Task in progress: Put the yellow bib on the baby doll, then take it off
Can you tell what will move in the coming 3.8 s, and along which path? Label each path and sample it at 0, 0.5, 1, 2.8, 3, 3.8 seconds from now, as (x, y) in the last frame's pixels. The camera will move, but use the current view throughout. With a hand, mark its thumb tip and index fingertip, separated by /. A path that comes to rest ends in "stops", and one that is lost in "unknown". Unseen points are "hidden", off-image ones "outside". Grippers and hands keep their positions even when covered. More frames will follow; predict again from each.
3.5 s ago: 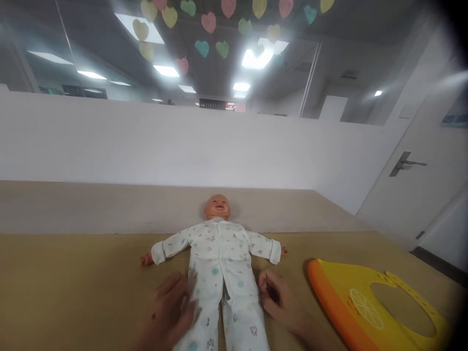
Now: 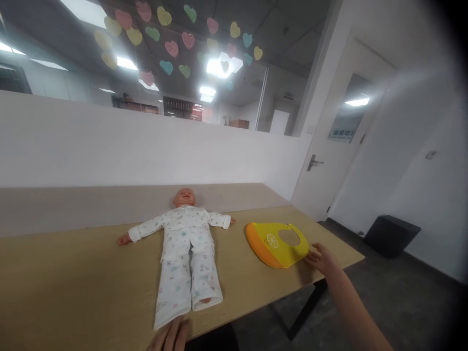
yellow bib with orange pocket: (276, 244) (268, 233) (258, 221) (186, 222) (189, 223) (189, 228)

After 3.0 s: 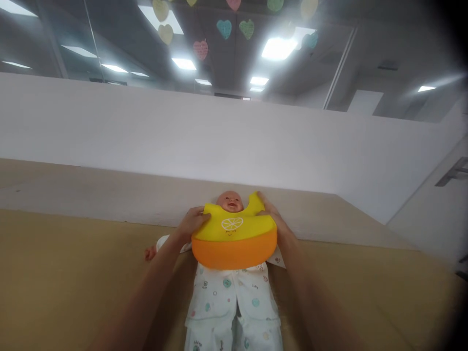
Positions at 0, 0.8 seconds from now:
right hand: (258, 215)/(260, 193) (250, 213)/(250, 208)

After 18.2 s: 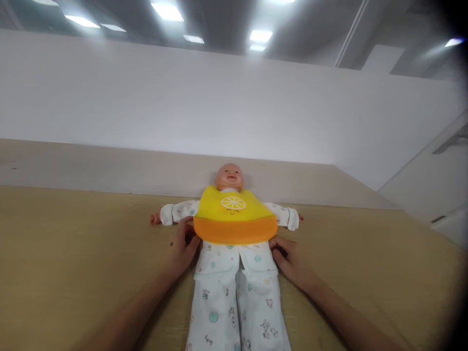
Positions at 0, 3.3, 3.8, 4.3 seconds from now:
right hand: (276, 251)/(271, 255) (294, 215)/(297, 219) (293, 213)/(295, 220) (297, 212)/(300, 220)

